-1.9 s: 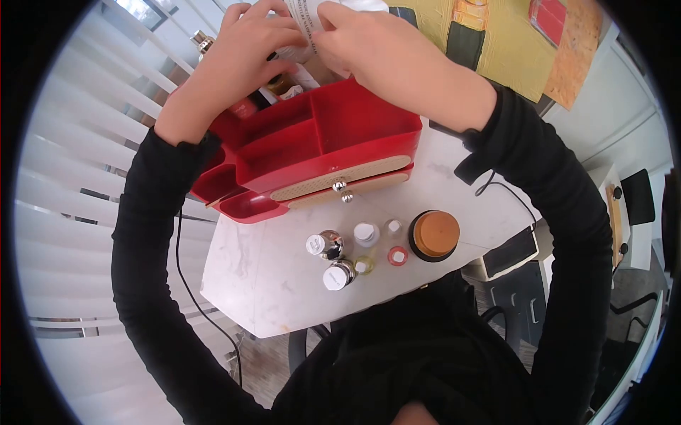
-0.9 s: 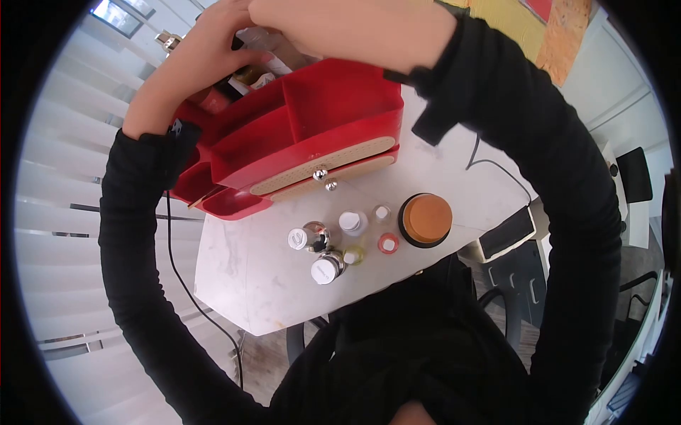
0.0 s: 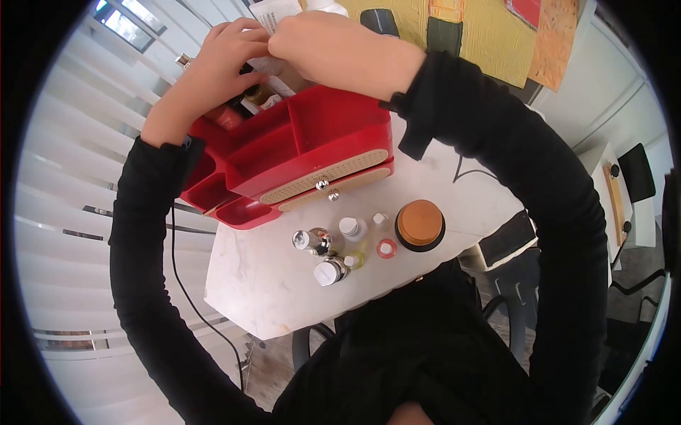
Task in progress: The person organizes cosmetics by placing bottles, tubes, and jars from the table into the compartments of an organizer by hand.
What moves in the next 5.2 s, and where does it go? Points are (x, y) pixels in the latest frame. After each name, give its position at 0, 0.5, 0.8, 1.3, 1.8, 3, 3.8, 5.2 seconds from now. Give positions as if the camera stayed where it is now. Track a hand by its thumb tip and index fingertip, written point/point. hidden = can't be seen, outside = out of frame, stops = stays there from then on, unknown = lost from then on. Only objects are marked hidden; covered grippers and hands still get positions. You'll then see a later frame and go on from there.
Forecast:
large white tube with printed text: (279, 17) (284, 23) (278, 38) (274, 39) hidden hidden (279, 37) (288, 37)
left hand: (255, 71)/(274, 46) (256, 70)/(267, 60) (257, 70)/(271, 59) (257, 71)/(274, 54) (256, 69)/(269, 48) (282, 77)/(291, 44) (270, 73)/(275, 47) (311, 275)/(290, 214)
right hand: (285, 57)/(290, 56) (292, 61)/(297, 56) (297, 62)/(301, 64) (285, 62)/(284, 58) (276, 56)/(274, 54) (283, 45)/(292, 45) (313, 53)/(313, 54) (415, 239)/(382, 200)

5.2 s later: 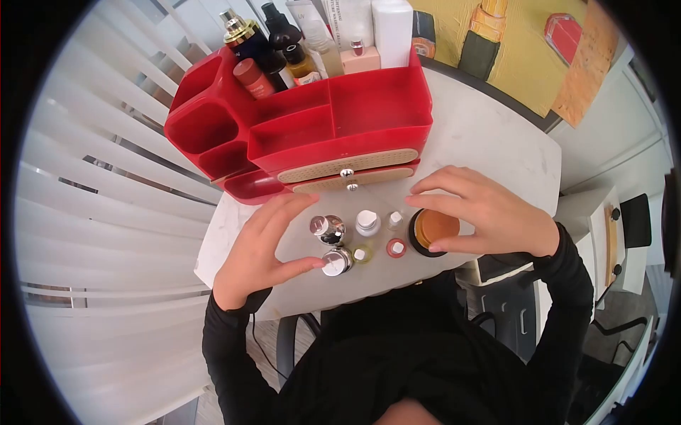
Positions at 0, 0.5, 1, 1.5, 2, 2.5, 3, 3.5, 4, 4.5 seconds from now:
shiny silver bottle: (328, 228) (328, 228) (331, 227) (211, 107) (255, 72) (249, 84) stops
white pump bottle: (367, 222) (365, 225) (363, 227) (286, 88) (303, 84) stops
clear nail polish bottle: (396, 220) (396, 220) (396, 220) (396, 220) (396, 220) (396, 220) (392, 225) (391, 197) (353, 93) (342, 81)
coral red nail polish bottle: (397, 248) (397, 248) (397, 248) (397, 248) (397, 248) (397, 248) (397, 248) (391, 236) (382, 218) (367, 189)
yellow nail polish bottle: (362, 253) (362, 253) (362, 253) (362, 253) (362, 253) (362, 253) hidden hidden hidden (343, 235)
left hand: (324, 264)/(316, 197) (335, 249)/(336, 215) (341, 246)/(341, 216) (235, 115)/(217, 94) (277, 74)/(244, 65) (260, 80)/(220, 66) (384, 276)/(392, 241) (382, 255)/(401, 233) (392, 256)/(402, 240) (353, 204)/(354, 172)
right hand: (436, 244)/(413, 200) (385, 221)/(373, 211) (378, 219)/(370, 213) (282, 89)/(288, 65) (298, 79)/(311, 58) (406, 209)/(404, 195) (396, 221)/(395, 219) (403, 183)/(394, 180) (353, 78)/(348, 72) (362, 60)/(338, 42)

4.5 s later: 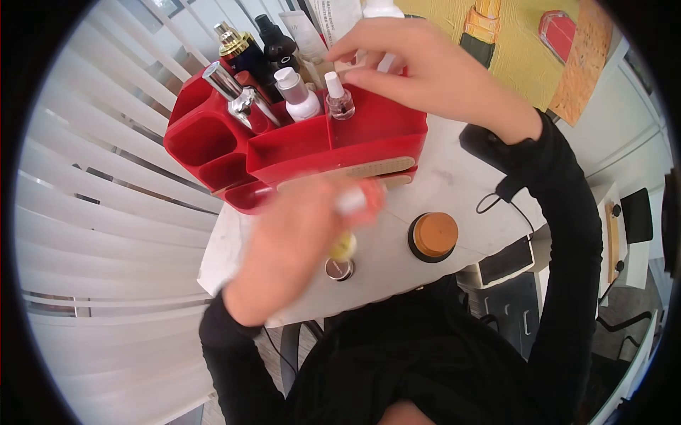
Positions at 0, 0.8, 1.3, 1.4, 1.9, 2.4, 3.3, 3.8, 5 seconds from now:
coral red nail polish bottle: (363, 200) (343, 122) stops
yellow nail polish bottle: (342, 245) (318, 176) (307, 141) stops
small silver-lidded jar: (339, 268) (339, 268) (339, 268) (339, 268) (344, 260) (321, 254) (271, 149) (268, 148) (263, 146)
orange jar and black-lidded jar stack: (433, 236) (433, 236) (433, 236) (433, 236) (433, 236) (435, 235) (451, 125) (383, 64) (369, 92)
left hand: (350, 215)/(349, 184) (338, 135)/(342, 98) (310, 244)/(307, 198) (342, 289)/(352, 238) (340, 282)/(354, 263) (319, 274)/(326, 256) (288, 158)/(280, 136) (284, 152)/(280, 123) (278, 154)/(265, 118)
right hand: (354, 72)/(331, 55) (351, 139)/(352, 123) (373, 120)/(368, 100) (391, 144)/(381, 124) (450, 267)/(426, 193) (439, 265)/(420, 192) (456, 189)/(434, 78) (379, 100)/(378, 22) (364, 119)/(367, 45)

